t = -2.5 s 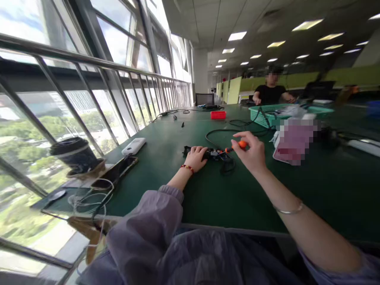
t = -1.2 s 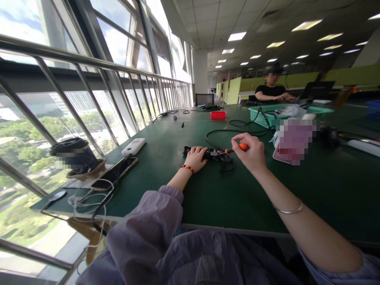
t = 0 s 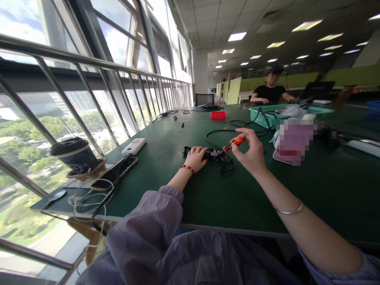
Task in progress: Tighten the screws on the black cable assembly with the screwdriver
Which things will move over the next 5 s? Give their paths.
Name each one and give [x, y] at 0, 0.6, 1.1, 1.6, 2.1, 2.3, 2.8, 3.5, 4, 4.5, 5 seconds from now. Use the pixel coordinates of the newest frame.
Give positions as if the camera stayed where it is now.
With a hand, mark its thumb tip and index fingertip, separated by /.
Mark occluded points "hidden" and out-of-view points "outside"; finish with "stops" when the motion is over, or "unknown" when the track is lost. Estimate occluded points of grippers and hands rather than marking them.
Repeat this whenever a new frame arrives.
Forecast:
right hand: [233, 145]/[235, 132] [233, 142]/[234, 139] [232, 143]/[233, 139] [231, 143]/[232, 141] [231, 143]/[232, 140] [232, 144]/[235, 132] [233, 145]/[236, 131] [231, 144]/[233, 140] [231, 144]/[233, 141] [231, 144]/[233, 141] [231, 144]/[232, 144]

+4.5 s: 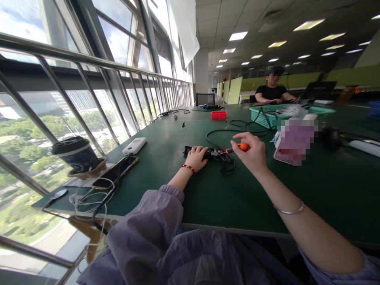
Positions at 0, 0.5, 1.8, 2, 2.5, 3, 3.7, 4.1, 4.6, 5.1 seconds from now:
orange-handled screwdriver: [237, 148] [238, 148] [235, 148] [237, 149] [222, 161] [220, 162] [219, 162] [219, 163] [228, 147] [236, 148]
black cable assembly: [207, 154] [207, 154] [207, 153] [207, 154] [192, 153] [153, 152] [149, 151] [151, 150] [173, 142] [214, 154]
left hand: [207, 160]/[209, 149] [207, 160]/[209, 149] [208, 153]/[208, 145] [207, 154]/[205, 149] [194, 157]/[187, 158] [159, 155]/[149, 153] [147, 153]/[146, 146] [147, 151]/[149, 146] [173, 145]/[177, 139] [212, 155]/[212, 145]
right hand: [232, 143]/[234, 140] [232, 143]/[233, 143] [231, 146]/[231, 141] [227, 146]/[227, 152] [215, 163]/[212, 163] [214, 165]/[211, 164] [212, 167]/[211, 164] [213, 168]/[211, 164] [225, 153]/[222, 148] [234, 155]/[232, 147]

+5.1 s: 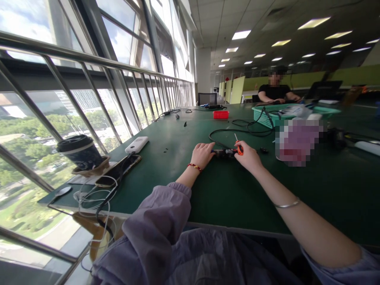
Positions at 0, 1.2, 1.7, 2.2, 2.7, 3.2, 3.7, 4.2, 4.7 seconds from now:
orange-handled screwdriver: [239, 147] [241, 149] [229, 155] stops
left hand: [215, 154]/[214, 144] [203, 160]/[205, 163] [210, 155]/[214, 155] [212, 152]/[217, 151] [215, 155]/[216, 156] [214, 155]/[215, 157] [214, 154]/[215, 155] [215, 165]/[220, 167] [218, 155]/[219, 155]
right hand: [236, 154]/[234, 146] [237, 159]/[238, 149] [222, 158]/[225, 154] [224, 158]/[225, 154] [224, 158]/[224, 154] [224, 157]/[224, 154] [224, 158]/[224, 154] [226, 159]/[224, 154] [227, 161]/[224, 154]

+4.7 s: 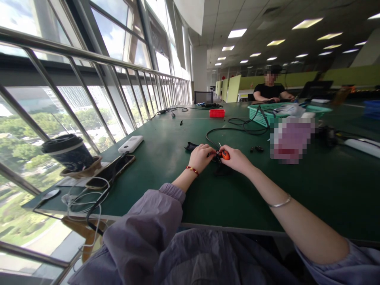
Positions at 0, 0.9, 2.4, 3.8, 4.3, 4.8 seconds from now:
orange-handled screwdriver: [224, 154] [236, 141] [238, 141] [236, 142] stops
left hand: [213, 154]/[215, 155] [214, 157]/[219, 157] [207, 162]/[206, 153] [206, 159]/[205, 152] stops
right hand: [223, 160]/[219, 154] [231, 139]/[232, 140] [240, 139]/[242, 131] [237, 142]/[239, 131] [236, 141]/[239, 129] [234, 140]/[238, 129]

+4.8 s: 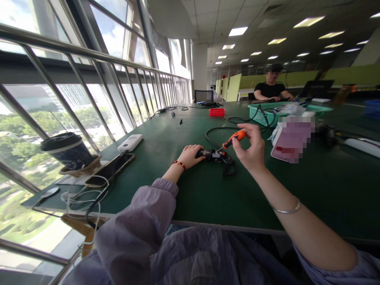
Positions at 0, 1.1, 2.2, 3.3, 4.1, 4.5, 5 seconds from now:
right hand: [233, 139]/[237, 128] [233, 139]/[234, 135] [234, 138]/[236, 132] [234, 142]/[236, 126] [231, 139]/[235, 133] [231, 140]/[233, 135] [231, 139]/[233, 136]

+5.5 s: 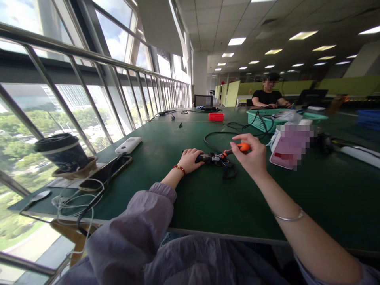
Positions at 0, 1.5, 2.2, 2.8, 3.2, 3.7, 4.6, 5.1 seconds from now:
orange-handled screwdriver: [237, 149] [234, 143] [237, 148] [231, 143] stops
right hand: [231, 145]/[233, 141] [232, 145]/[235, 132] [230, 142]/[232, 140] [230, 144]/[233, 131] [230, 143]/[232, 134] [232, 143]/[235, 132] [230, 144]/[233, 135] [231, 144]/[235, 133]

